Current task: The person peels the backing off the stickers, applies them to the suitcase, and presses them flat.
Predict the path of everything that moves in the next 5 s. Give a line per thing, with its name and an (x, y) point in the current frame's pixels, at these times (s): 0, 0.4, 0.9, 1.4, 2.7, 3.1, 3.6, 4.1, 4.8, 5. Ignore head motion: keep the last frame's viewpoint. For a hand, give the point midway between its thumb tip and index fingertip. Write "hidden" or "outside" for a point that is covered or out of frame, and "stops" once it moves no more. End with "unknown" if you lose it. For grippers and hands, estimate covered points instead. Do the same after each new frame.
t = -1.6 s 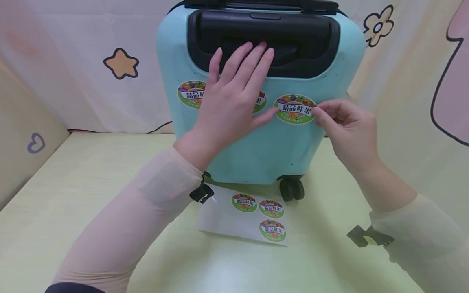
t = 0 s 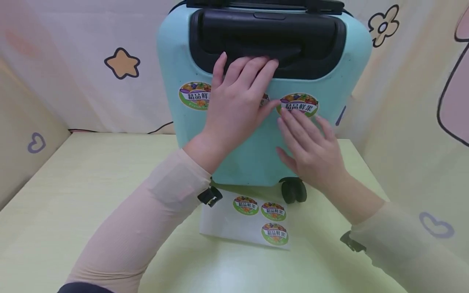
oval fruit sticker: (245, 205) (245, 205) (245, 205) (245, 205) (245, 205) (245, 205) (245, 205) (245, 205) (253, 214) (258, 216)
oval fruit sticker: (273, 212) (273, 212) (273, 212) (273, 212) (273, 212) (273, 212) (273, 212) (276, 209) (279, 206) (266, 204)
glossy white backing sheet: (243, 218) (243, 218) (243, 218) (243, 218) (243, 218) (243, 218) (243, 218) (246, 232) stops
left hand: (278, 84) (276, 82) (276, 80) (275, 80) (272, 79) (264, 143) (242, 199) (237, 208) (246, 215) (253, 214)
right hand: (283, 129) (289, 133) (270, 132) (294, 126) (295, 133) (299, 156) (269, 201) (261, 219) (253, 224) (252, 222)

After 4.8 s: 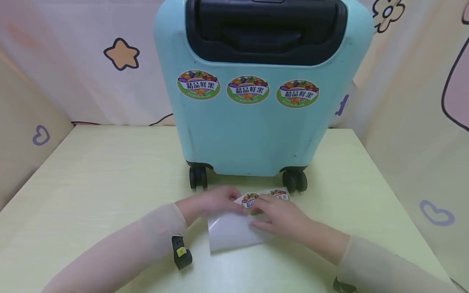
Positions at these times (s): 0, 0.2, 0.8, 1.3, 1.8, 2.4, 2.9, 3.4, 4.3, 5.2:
oval fruit sticker: (251, 201) (254, 202) (254, 198) (251, 200) (251, 205) (258, 205) (266, 195) (255, 188) (246, 176) (208, 130)
oval fruit sticker: (278, 195) (266, 193) (270, 187) (259, 187) (250, 193) (268, 201) (269, 204) stops
left hand: (247, 205) (253, 204) (252, 203) (252, 203) (252, 202) (233, 202) (229, 202) (251, 188) (235, 173) (177, 110)
right hand: (253, 214) (253, 212) (256, 208) (256, 207) (256, 207) (267, 204) (279, 192) (269, 190) (261, 170) (228, 131)

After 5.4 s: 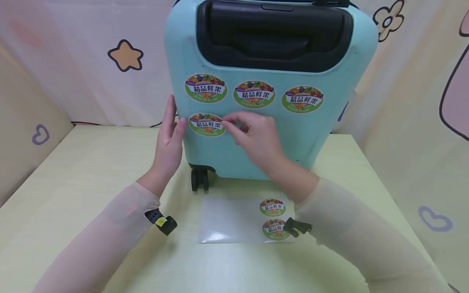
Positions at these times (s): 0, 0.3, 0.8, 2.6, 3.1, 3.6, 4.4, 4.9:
left hand: (185, 108) (188, 106) (185, 106) (229, 140) (228, 135) unknown
right hand: (225, 126) (223, 124) (225, 123) (265, 75) (265, 75) (265, 75) (267, 190) (267, 211)

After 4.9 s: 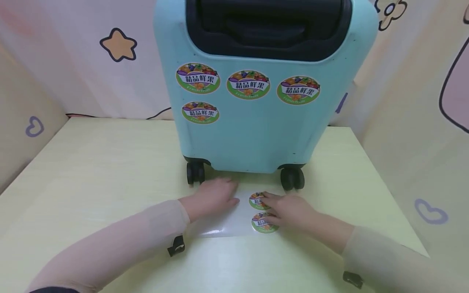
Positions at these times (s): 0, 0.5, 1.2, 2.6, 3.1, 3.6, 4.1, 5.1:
oval fruit sticker: (261, 201) (253, 204) (254, 195) (268, 197) (275, 194) (261, 183) (259, 168) (244, 123)
oval fruit sticker: (265, 223) (259, 227) (268, 223) (255, 226) (258, 225) stops
glossy white backing sheet: (235, 215) (229, 223) (236, 224) (231, 217) stops
left hand: (240, 192) (242, 200) (253, 194) (240, 197) (242, 196) (264, 186) (249, 178) (222, 109)
right hand: (263, 205) (257, 207) (255, 197) (275, 192) (286, 187) (273, 186) (269, 163) (264, 127)

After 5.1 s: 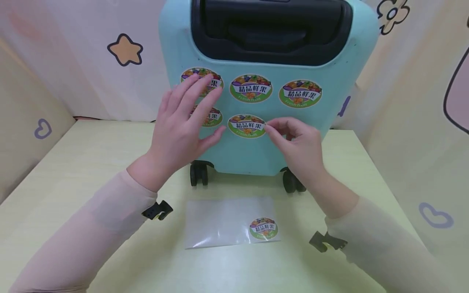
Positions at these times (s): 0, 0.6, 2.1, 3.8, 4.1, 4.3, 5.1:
left hand: (225, 112) (232, 122) (235, 137) (252, 62) stops

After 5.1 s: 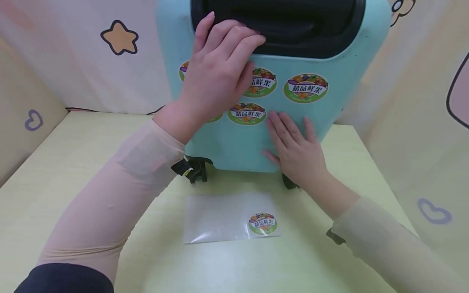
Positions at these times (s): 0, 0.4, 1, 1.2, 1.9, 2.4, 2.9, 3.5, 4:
oval fruit sticker: (262, 224) (262, 226) (256, 215) (256, 208) (257, 209) (273, 198) (277, 200) (260, 181) (271, 158)
glossy white backing sheet: (230, 217) (230, 218) (228, 204) (228, 200) (230, 202) (234, 203) stops
left hand: (259, 55) (252, 129) (250, 217) (250, 208) (252, 210) (250, 214) unknown
right hand: (265, 138) (261, 216) (254, 211) (252, 209) (258, 207) (280, 189) (275, 189) (271, 174) (287, 160)

